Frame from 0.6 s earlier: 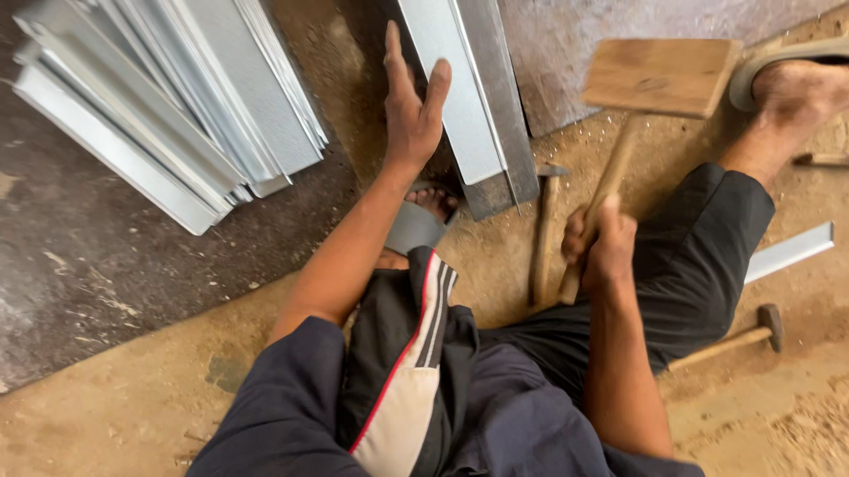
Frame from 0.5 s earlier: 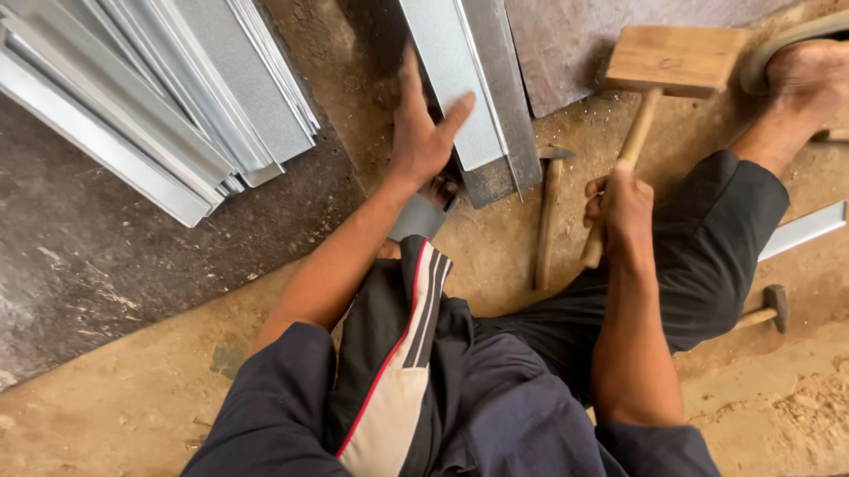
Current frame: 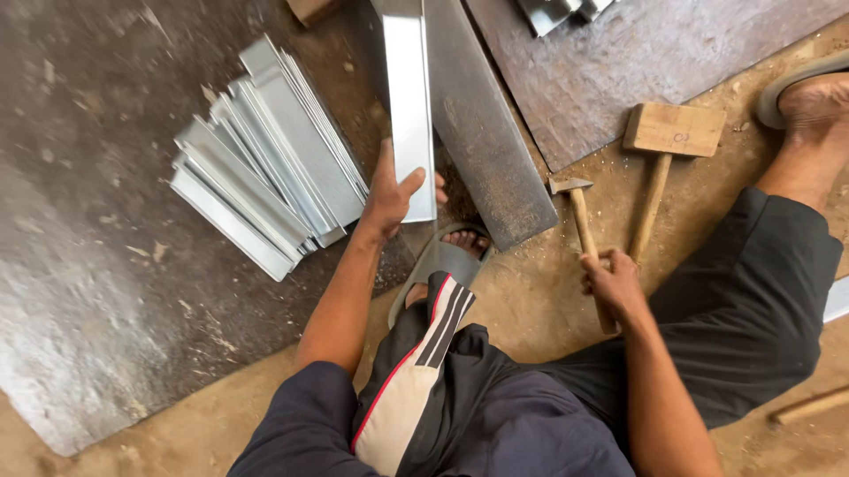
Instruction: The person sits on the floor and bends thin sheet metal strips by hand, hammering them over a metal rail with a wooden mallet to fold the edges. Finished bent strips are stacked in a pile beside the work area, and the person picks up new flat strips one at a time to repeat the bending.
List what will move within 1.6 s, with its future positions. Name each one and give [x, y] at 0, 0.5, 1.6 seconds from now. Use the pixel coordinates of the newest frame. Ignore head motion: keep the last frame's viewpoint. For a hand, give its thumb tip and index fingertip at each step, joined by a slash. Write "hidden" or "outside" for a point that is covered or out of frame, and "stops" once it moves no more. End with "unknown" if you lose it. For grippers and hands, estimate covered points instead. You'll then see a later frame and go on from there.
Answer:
small metal hammer with wooden handle: [585, 236] [533, 234] [520, 205]
bent sheet metal strip: [409, 113] [445, 186] [433, 181]
left hand: [422, 170]/[416, 144] [393, 239]/[405, 206] [386, 225]/[404, 195]
right hand: [579, 252]/[588, 260] [546, 281]/[564, 285] [537, 249]/[555, 258]

